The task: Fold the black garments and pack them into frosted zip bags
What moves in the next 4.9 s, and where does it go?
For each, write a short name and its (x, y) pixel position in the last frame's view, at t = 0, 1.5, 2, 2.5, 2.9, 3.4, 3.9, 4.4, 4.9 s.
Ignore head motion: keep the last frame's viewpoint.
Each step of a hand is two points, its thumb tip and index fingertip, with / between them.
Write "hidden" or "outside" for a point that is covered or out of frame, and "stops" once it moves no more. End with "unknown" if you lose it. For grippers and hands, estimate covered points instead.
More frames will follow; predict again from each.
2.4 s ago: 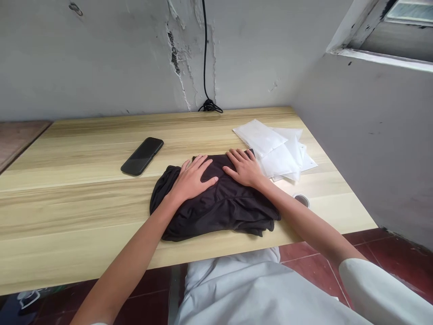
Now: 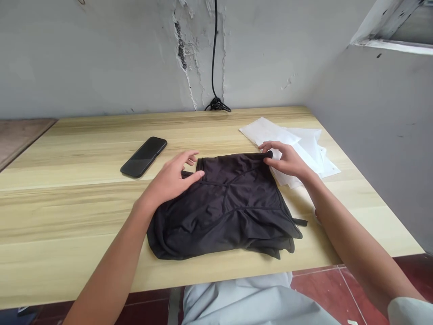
black balaclava: (222, 206) (224, 208) (222, 205) (221, 194) (229, 191) (220, 194) stops
left hand: (201, 171)/(198, 153) (193, 246)/(198, 249) (192, 222)/(183, 237) (222, 193)/(222, 184) (221, 202)/(224, 176) (167, 197)/(158, 205) (167, 197)/(158, 208) (161, 193)/(158, 194) (176, 194)/(166, 201)
right hand: (267, 160)/(262, 154) (289, 249)/(289, 231) (288, 213)/(280, 215) (268, 178)/(266, 173) (242, 195)/(237, 172) (243, 193)/(241, 167) (248, 190)/(244, 167) (248, 192)/(244, 170) (248, 193)/(244, 173)

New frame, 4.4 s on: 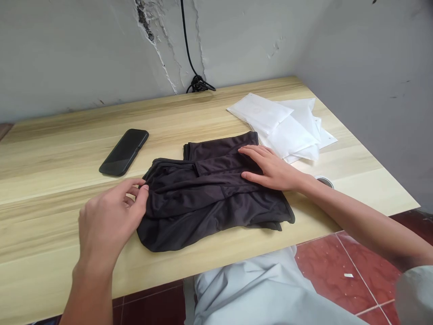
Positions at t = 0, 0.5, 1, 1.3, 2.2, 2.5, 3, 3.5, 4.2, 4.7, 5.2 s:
black balaclava: (215, 183) (214, 184) (221, 179) (246, 170) (228, 177) (229, 178) (226, 178) (220, 177) (215, 173) (216, 172) (205, 171)
frosted zip bag: (259, 112) (259, 112) (259, 112) (259, 112) (259, 112) (259, 112) (259, 112) (259, 112) (258, 118) (259, 124) (261, 129)
left hand: (146, 189)/(144, 191) (164, 188)/(155, 197) (212, 155)/(208, 158) (249, 181)/(247, 173) (199, 179)/(188, 174) (206, 182)/(189, 185) (223, 183)/(224, 166) (234, 184)/(228, 158) (216, 168)/(202, 165) (220, 172)/(216, 164) (203, 164)/(200, 156)
right hand: (243, 175)/(235, 153) (243, 176)/(236, 157) (245, 175)/(236, 155) (263, 141)/(255, 130) (260, 147)/(251, 142) (258, 149)/(250, 145) (259, 148)/(251, 145) (258, 149)/(249, 146) (260, 148)/(263, 139) (258, 147)/(264, 148) (259, 147)/(257, 147)

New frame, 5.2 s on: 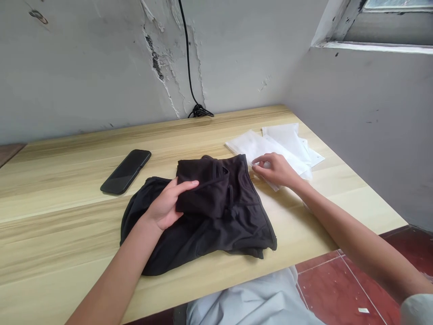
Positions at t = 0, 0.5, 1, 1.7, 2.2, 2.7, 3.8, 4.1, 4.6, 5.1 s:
black balaclava: (203, 190) (199, 190) (192, 205) (219, 206) (207, 199) hidden (205, 201) (201, 199) (212, 201) (217, 192)
frosted zip bag: (256, 150) (258, 152) (249, 141) (220, 167) (215, 171) (215, 175) (215, 182) (204, 191) (210, 197) (215, 187)
left hand: (202, 184)/(199, 176) (201, 187)/(200, 177) (191, 197)/(195, 186) (222, 203)/(219, 191) (209, 188)/(203, 181) unknown
right hand: (254, 167)/(252, 167) (255, 166)/(255, 168) (262, 159)/(258, 161) (245, 182)/(241, 185) (230, 213)/(222, 213) (215, 229)/(203, 231) (229, 207)/(224, 191) (219, 225)/(212, 207) (216, 206)/(217, 195) (218, 201)/(219, 189)

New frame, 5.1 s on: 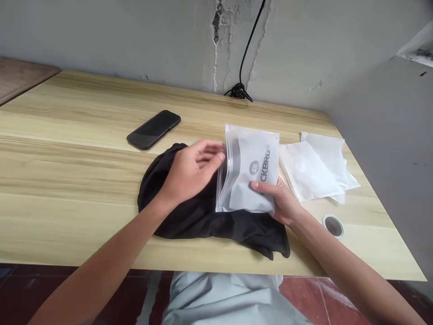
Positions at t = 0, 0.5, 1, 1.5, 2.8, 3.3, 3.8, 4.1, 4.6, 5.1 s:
black balaclava: (248, 176) (217, 239) (236, 223) (265, 192) (245, 193) (247, 183) (245, 179) (243, 121) (245, 123) (249, 127)
frosted zip bag: (249, 171) (220, 242) (237, 221) (267, 190) (246, 191) (248, 183) (245, 179) (243, 119) (245, 122) (250, 125)
left hand: (231, 159)/(226, 148) (245, 175)/(241, 179) (246, 179)/(238, 194) (230, 184)/(221, 195) (262, 210)/(253, 170) (249, 201)/(238, 164) (256, 172)/(255, 167) (243, 119)/(242, 116) (254, 136)/(250, 138) (217, 155)/(216, 146)
right hand: (248, 185)/(246, 174) (277, 163)/(251, 177) (258, 176)/(258, 184) (290, 155)/(288, 157) (242, 184)/(242, 162) (263, 167)/(266, 152) (282, 159)/(278, 149) (282, 152)/(284, 143) (263, 168)/(264, 150) (263, 169)/(268, 146)

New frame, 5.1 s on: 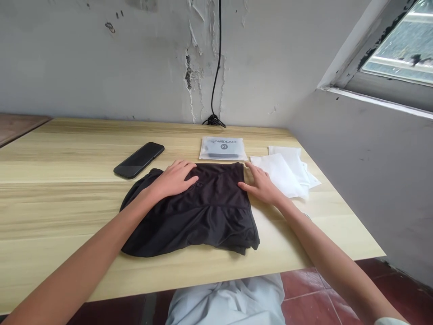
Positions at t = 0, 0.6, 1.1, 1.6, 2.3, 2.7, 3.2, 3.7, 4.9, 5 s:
black balaclava: (200, 208) (212, 207) (216, 206) (218, 207) (216, 212) (217, 214) (217, 208) (224, 204) (213, 202) (213, 202)
left hand: (198, 177)/(199, 169) (208, 168)/(206, 166) (209, 171)/(212, 171) (206, 182)/(215, 187) (187, 248)/(198, 242) (182, 250)/(191, 244) (183, 209)/(185, 203) (223, 209)/(225, 188) (164, 194)/(161, 195) (164, 196)/(160, 198)
right hand: (239, 183)/(242, 163) (256, 185)/(252, 159) (259, 172)/(256, 158) (269, 180)/(265, 182) (282, 240)/(276, 237) (287, 251)/(277, 239) (275, 204)/(276, 204) (236, 208)/(232, 186) (232, 208)/(227, 187) (232, 208)/(227, 187)

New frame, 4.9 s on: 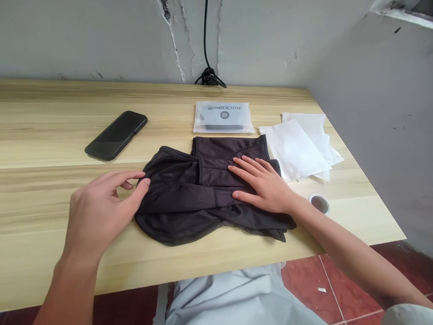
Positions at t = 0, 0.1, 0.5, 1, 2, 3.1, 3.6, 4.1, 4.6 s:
black balaclava: (211, 185) (211, 185) (211, 186) (217, 187) (236, 181) (238, 182) (230, 181) (227, 184) (236, 188)
frosted zip bag: (294, 149) (294, 149) (294, 149) (294, 149) (294, 149) (294, 149) (294, 149) (300, 140) (274, 146)
left hand: (145, 182)/(143, 182) (146, 183)/(142, 184) (145, 182)/(140, 187) (177, 166)/(176, 170) (208, 179)/(199, 172) (229, 196)/(233, 167) (252, 197)/(247, 166) (226, 174)/(207, 180) (251, 177)/(244, 168)
right hand: (234, 194)/(227, 168) (234, 194)/(227, 168) (234, 194)/(228, 168) (239, 190)/(234, 159) (263, 163)/(257, 154) (268, 161)/(261, 155) (278, 152)/(277, 145) (290, 146)/(283, 145) (268, 162)/(266, 164)

